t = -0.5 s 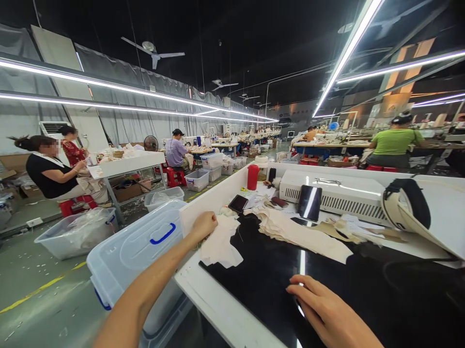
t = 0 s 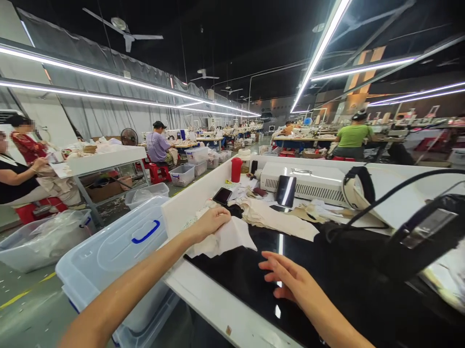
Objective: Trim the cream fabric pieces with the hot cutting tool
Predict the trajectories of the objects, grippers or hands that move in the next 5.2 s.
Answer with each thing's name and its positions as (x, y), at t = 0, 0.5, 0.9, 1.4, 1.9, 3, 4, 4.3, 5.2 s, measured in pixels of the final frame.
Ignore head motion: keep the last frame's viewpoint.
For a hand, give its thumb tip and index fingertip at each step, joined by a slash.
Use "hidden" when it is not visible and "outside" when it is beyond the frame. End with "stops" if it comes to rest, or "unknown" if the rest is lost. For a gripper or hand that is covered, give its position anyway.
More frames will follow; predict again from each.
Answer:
cream fabric piece: (225, 237) (251, 262) (255, 268) (264, 285) (270, 246) (275, 306) (288, 330) (289, 333) (267, 314)
black hot cutting tool: (421, 242) (421, 242) (421, 242) (421, 242) (421, 242) (421, 242) (382, 233) (383, 232) (384, 236)
left hand: (232, 217)/(228, 222) (269, 244)/(257, 241) (274, 250)/(264, 243) (285, 266)/(279, 259) (250, 240)/(252, 245) (302, 320)/(303, 327) (312, 305)/(306, 298) (311, 306)/(305, 297) (313, 323)/(308, 330)

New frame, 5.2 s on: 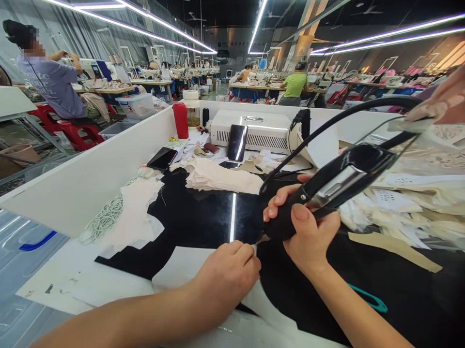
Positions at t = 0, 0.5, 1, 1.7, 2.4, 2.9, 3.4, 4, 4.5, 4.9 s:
cream fabric piece: (214, 271) (210, 270) (208, 270) (208, 270) (207, 271) (204, 260) (207, 254) stops
black hot cutting tool: (331, 190) (320, 185) (330, 183) (319, 187) (309, 188) (362, 198) hidden hidden hidden hidden
left hand: (251, 268)/(246, 277) (251, 266)/(250, 275) (247, 263)/(251, 273) (249, 263)/(252, 274) (249, 265)/(254, 270) (235, 246)/(239, 257) (271, 288)/(268, 291) (270, 297)/(265, 287) (270, 296)/(265, 287) (269, 293)/(267, 286)
right hand: (290, 201)/(300, 182) (288, 200)/(298, 181) (296, 196)/(307, 180) (289, 198)/(301, 183) (281, 202)/(293, 186) (319, 200)/(328, 189) (360, 254)/(365, 222) (350, 250)/(355, 219) (354, 254)/(359, 221) (351, 251)/(361, 223)

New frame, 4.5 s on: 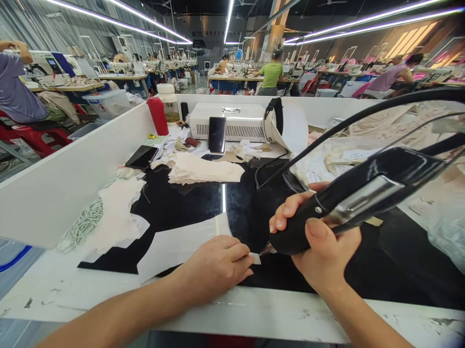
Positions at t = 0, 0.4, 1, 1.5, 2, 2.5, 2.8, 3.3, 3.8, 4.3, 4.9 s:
cream fabric piece: (195, 241) (194, 241) (194, 240) (195, 240) (196, 241) (196, 241) (195, 241) (195, 240) (195, 241) (195, 240) (223, 240)
black hot cutting tool: (350, 198) (348, 197) (352, 205) (356, 206) (340, 191) (315, 192) (335, 191) (337, 195) (328, 200) (338, 205) (337, 187)
left hand: (253, 269)/(249, 263) (253, 267)/(251, 262) (248, 258)/(248, 259) (239, 246)/(235, 253) (237, 249)/(234, 257) (240, 250)/(236, 258) (239, 249)/(235, 257) (239, 248)/(234, 257) (238, 248)/(235, 257) (238, 248)/(235, 256) (220, 244)/(224, 248)
right hand: (303, 216)/(311, 191) (301, 214)/(312, 192) (299, 221)/(309, 197) (301, 226)/(312, 199) (293, 206)/(305, 185) (269, 203)/(284, 185) (287, 203)/(301, 186) (289, 207)/(301, 189) (284, 214)/(295, 193) (289, 215)/(303, 195) (300, 188)/(307, 182)

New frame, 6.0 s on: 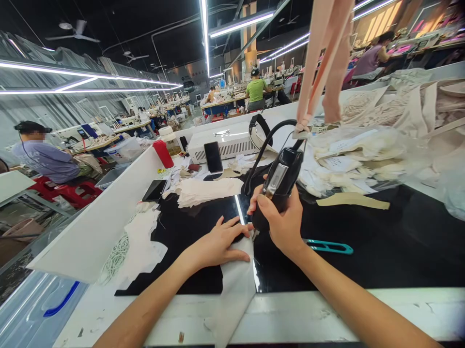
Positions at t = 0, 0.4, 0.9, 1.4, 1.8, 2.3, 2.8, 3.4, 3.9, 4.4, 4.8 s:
cream fabric piece: (236, 278) (236, 279) (235, 280) (233, 280) (233, 280) (232, 281) (231, 284) (232, 285) (223, 276) (221, 272) (229, 271)
black hot cutting tool: (280, 184) (278, 184) (276, 185) (279, 182) (273, 185) (273, 190) (276, 193) (278, 190) (274, 189) (269, 196) (282, 197)
left hand: (252, 264)/(253, 240) (250, 263)/(248, 242) (252, 256)/(251, 245) (249, 257)/(249, 245) (251, 258)/(250, 245) (248, 258)/(248, 243) (249, 270)/(252, 240) (238, 256)/(239, 245) (220, 257)/(236, 264) (216, 248)/(234, 244) (226, 243)/(239, 238)
right hand: (252, 193)/(265, 191) (251, 193)/(264, 189) (250, 195)/(264, 189) (252, 192)/(266, 189) (248, 195)/(260, 187) (249, 199)/(259, 196) (248, 203)/(257, 200) (249, 200)/(261, 195) (242, 204)/(256, 194) (243, 213)/(252, 192) (254, 218)/(264, 198)

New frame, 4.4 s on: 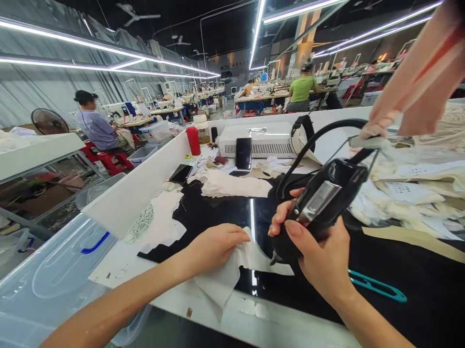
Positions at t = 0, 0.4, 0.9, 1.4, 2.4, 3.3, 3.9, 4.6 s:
cream fabric piece: (232, 266) (239, 267) (241, 270) (242, 273) (243, 273) (241, 272) (239, 265) (233, 256)
black hot cutting tool: (318, 206) (336, 211) (324, 212) (291, 176) (297, 184) (304, 190) (324, 194) (308, 198)
left hand: (231, 242)/(251, 244) (241, 240)/(255, 239) (241, 245)/(254, 245) (243, 246)/(255, 246) (243, 247)/(255, 251) (239, 248)/(254, 253) (244, 259)/(257, 265) (247, 261)/(258, 262)
right hand: (282, 216)/(293, 197) (294, 224)/(305, 206) (295, 215)/(309, 197) (261, 185)/(276, 177) (266, 193)/(281, 183) (272, 197)/(287, 188) (283, 202)/(297, 190) (271, 203)/(287, 197)

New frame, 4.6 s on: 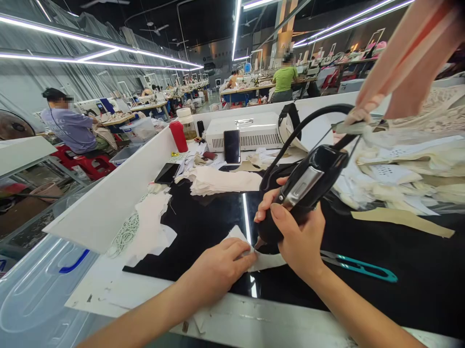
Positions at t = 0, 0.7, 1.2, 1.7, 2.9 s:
black hot cutting tool: (302, 191) (348, 197) (348, 202) (323, 197) (309, 189)
left hand: (243, 260)/(255, 259) (251, 264)/(265, 267) (250, 266)/(266, 266) (248, 266)/(267, 262) (248, 266)/(265, 260)
right hand: (265, 200)/(280, 191) (301, 210)/(310, 192) (303, 214)/(311, 206) (279, 205)/(294, 197) (269, 197)/(283, 192)

